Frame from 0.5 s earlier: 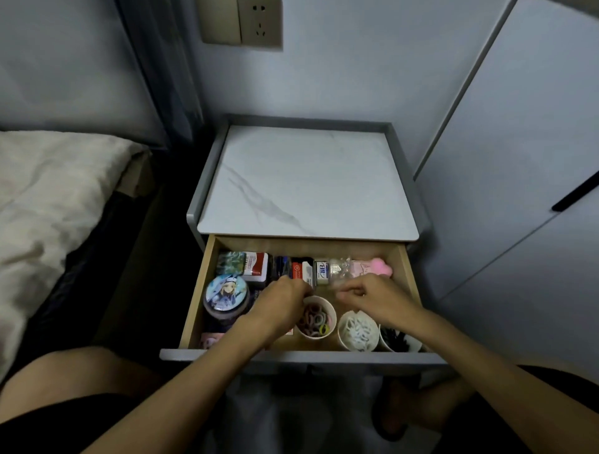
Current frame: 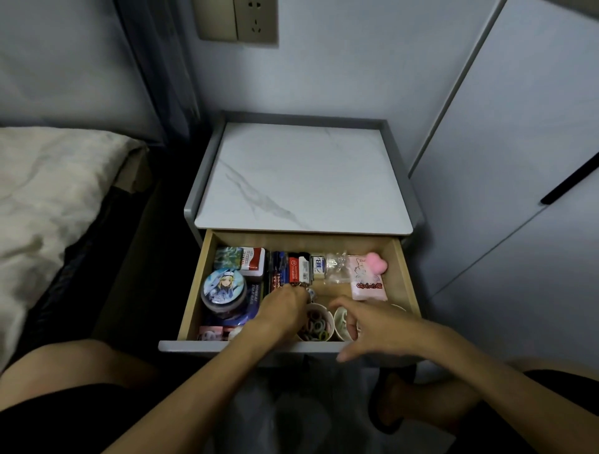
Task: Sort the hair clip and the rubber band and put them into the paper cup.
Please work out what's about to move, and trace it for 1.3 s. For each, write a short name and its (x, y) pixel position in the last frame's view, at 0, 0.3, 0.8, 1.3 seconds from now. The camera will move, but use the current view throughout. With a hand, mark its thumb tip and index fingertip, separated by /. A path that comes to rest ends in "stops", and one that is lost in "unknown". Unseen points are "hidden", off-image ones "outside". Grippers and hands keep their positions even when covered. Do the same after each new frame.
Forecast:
wooden drawer with gray front: (301, 307) (301, 302) (301, 269) (302, 249)
left hand: (308, 303)/(307, 299) (297, 287)/(293, 279) (274, 249)/(274, 243) (281, 238)/(279, 230)
right hand: (338, 358)/(326, 311) (340, 353)/(332, 309) (334, 284)/(341, 254) (333, 234)/(335, 218)

